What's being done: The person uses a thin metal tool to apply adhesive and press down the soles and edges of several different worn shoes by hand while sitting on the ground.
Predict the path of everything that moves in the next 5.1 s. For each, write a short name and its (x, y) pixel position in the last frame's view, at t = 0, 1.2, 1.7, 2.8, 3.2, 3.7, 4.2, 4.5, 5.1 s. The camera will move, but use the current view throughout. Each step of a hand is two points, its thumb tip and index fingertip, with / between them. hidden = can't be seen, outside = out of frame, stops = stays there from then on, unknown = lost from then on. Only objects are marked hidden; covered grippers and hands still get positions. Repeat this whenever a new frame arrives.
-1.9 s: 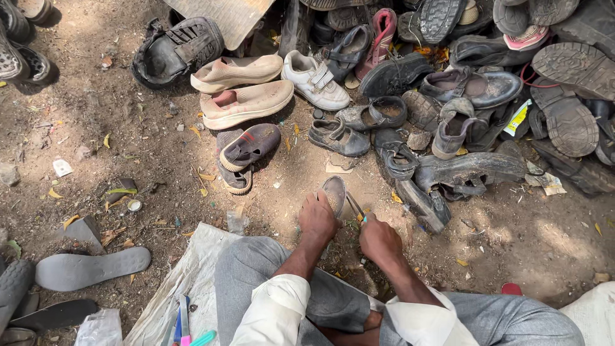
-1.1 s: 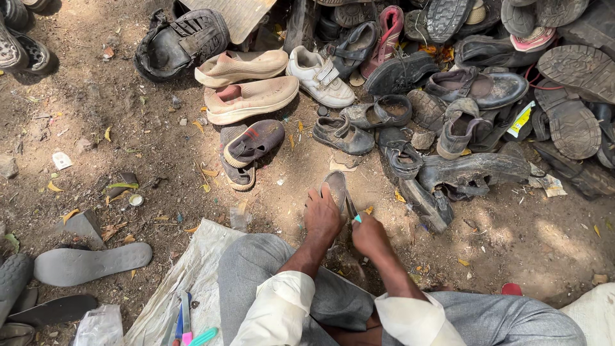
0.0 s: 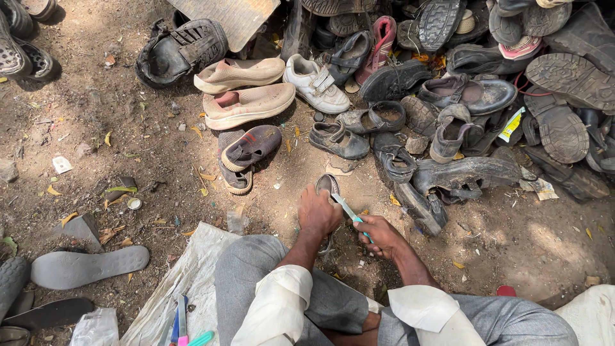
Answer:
knife with teal handle: (352, 215) (346, 210) (395, 224) (375, 223) (358, 218) (359, 226) (336, 212) (340, 218) (339, 227)
worn grey shoe sole: (326, 195) (329, 206) (333, 205) hidden hidden hidden hidden hidden hidden
small black strap shoe: (338, 140) (338, 140) (338, 140) (338, 140) (343, 139) (333, 199) stops
left hand: (338, 204)/(326, 201) (313, 175)/(315, 186) (82, 205)/(86, 201) (272, 96)/(267, 77) (328, 137)/(326, 137) (331, 214)/(324, 208) (329, 211)/(323, 211) (322, 211)/(323, 210) (330, 210)/(326, 208)
right hand: (357, 224)/(354, 218) (359, 226)/(355, 221) (401, 237)/(402, 232) (380, 230)/(378, 223) (379, 237)/(371, 222) (365, 239)/(367, 235) (343, 224)/(344, 222) (345, 234)/(348, 232) (345, 242)/(348, 237)

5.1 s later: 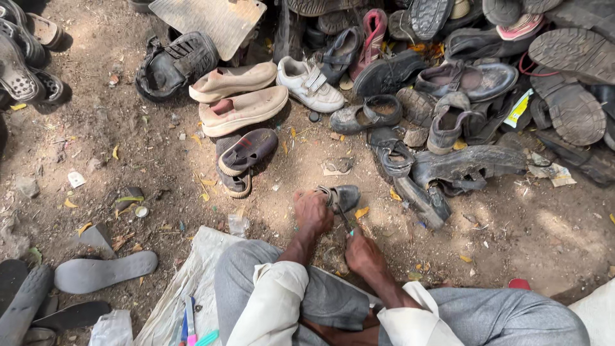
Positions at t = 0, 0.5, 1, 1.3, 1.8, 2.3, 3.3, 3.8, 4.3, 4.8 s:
small black strap shoe: (336, 199) (337, 199) (337, 200) (339, 198) (340, 195) (341, 194) (338, 188) (330, 183) (335, 182) (335, 186)
left hand: (333, 206)/(330, 205) (331, 206)/(328, 209) (338, 206)/(328, 207) (336, 206)/(329, 208) (339, 202)/(328, 203) (339, 200)/(327, 205) (335, 198)/(326, 199) (343, 190)/(328, 174) (343, 198)/(338, 192) (343, 194)/(337, 194)
right hand: (351, 237)/(354, 232) (347, 239)/(352, 236) (346, 242)/(350, 243) (346, 226)/(347, 233) (343, 231)/(347, 235) (340, 233)/(339, 241) (327, 233)/(325, 242) (342, 227)/(343, 225) (336, 219)/(336, 227) (341, 230)/(345, 243)

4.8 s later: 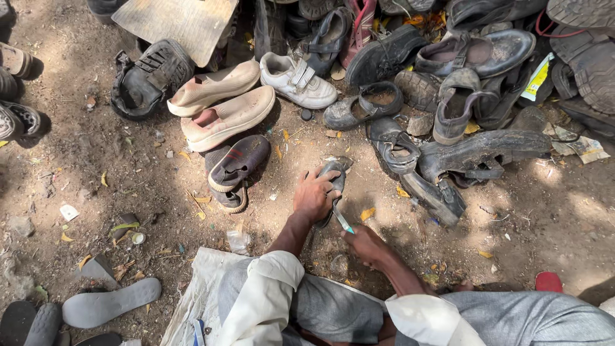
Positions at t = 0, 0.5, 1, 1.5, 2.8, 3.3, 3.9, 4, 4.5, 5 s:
small black strap shoe: (331, 185) (328, 183) (328, 179) (327, 180) (322, 175) (323, 176) (312, 186) (314, 192) (317, 182) (318, 179)
left hand: (339, 193)/(334, 192) (338, 191)/(335, 189) (337, 191)/(338, 189) (337, 185)/(337, 178) (332, 175)/(330, 179) (330, 172)/(325, 178) (337, 192)/(325, 192) (342, 217)/(316, 191) (344, 206)/(325, 183) (345, 198)/(327, 177)
right hand: (341, 229)/(346, 241) (342, 240)/(344, 250) (332, 230)/(336, 240) (335, 244)/(335, 252) (333, 224)/(334, 228) (329, 231)/(328, 242) (345, 232)/(347, 242) (344, 230)/(347, 236) (339, 223)/(339, 228) (342, 238)/(341, 246)

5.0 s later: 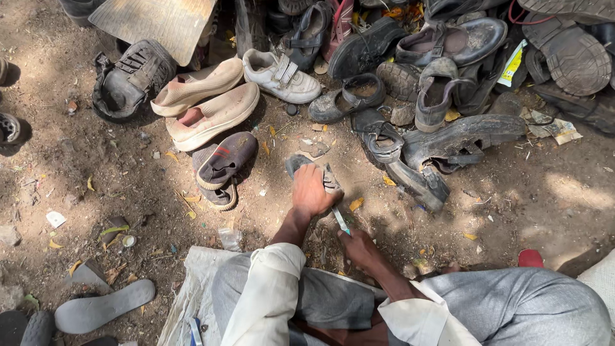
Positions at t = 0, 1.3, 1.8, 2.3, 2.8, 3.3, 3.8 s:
knife with teal handle: (341, 222) (343, 205) (344, 206) (345, 208) (347, 219) (338, 217) (335, 217)
small black strap shoe: (313, 177) (314, 178) (320, 199) (320, 202) (322, 206) (320, 203) (319, 198)
left hand: (341, 194)/(322, 175) (345, 195)/(326, 186) (342, 198)/(314, 194) (337, 197)/(337, 192) (338, 191)/(334, 186) (337, 186)/(332, 188) (333, 179)/(329, 182)
right hand: (340, 235)/(340, 243) (344, 215)/(352, 223) (344, 215)/(352, 226) (345, 216)/(353, 227) (347, 227)/(352, 239) (338, 224)/(342, 236) (334, 226)/(338, 238)

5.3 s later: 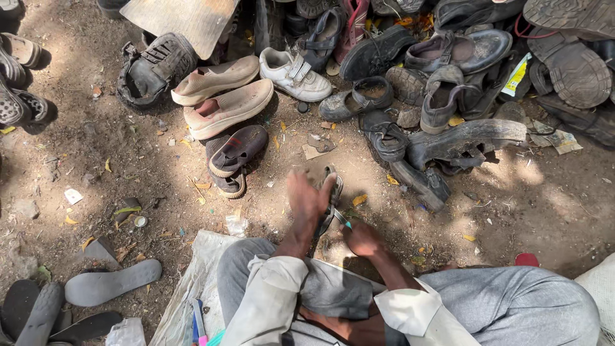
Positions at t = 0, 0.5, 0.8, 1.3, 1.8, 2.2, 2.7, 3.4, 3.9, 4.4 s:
knife with teal handle: (342, 219) (343, 220) (341, 211) (346, 219) (342, 214) (344, 221) (339, 225) (337, 249) (342, 227) (347, 224)
small black strap shoe: (328, 197) (327, 195) (334, 191) (331, 188) (332, 184) (330, 182) (331, 178) (323, 172) (319, 198) (310, 196)
left hand: (335, 176)/(315, 173) (337, 212)/(318, 201) (340, 198)/(341, 193) (340, 195)/(337, 187) (342, 194)/(338, 191) (344, 192)/(337, 192) (343, 187)/(331, 184) (337, 182)/(327, 186) (330, 199)/(320, 193) (338, 218)/(345, 207)
right hand: (343, 228)/(350, 240) (344, 227)/(349, 236) (344, 217)/(350, 227) (347, 229)/(350, 235) (344, 222)/(344, 235) (347, 230)/(348, 242) (339, 236)/(336, 243) (336, 255)/(334, 265) (344, 237)/(349, 239) (347, 233)/(353, 236)

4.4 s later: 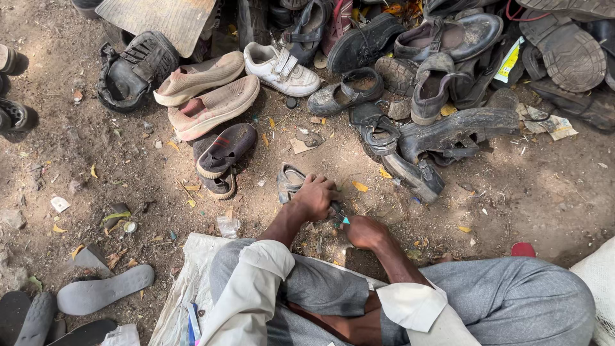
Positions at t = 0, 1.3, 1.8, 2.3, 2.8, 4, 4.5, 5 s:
knife with teal handle: (342, 216) (338, 221) (331, 223) (328, 218) (323, 210) (352, 207) (352, 194) (353, 195)
black shoe upper piece: hidden hidden hidden hidden hidden (291, 210) (278, 168) hidden
left hand: (333, 211)/(340, 200) (336, 191)/(333, 185) (334, 184)/(331, 180) (329, 177)/(327, 177) (324, 166)/(321, 167) (337, 199)/(326, 173) (286, 175)/(279, 161) (124, 290)/(108, 275)
right hand: (343, 225)/(349, 228) (336, 230)/(340, 231) (327, 230)/(327, 237) (325, 231)/(326, 242) (317, 219)/(318, 228) (353, 217)/(356, 223) (354, 207)/(358, 212) (355, 205)/(359, 207)

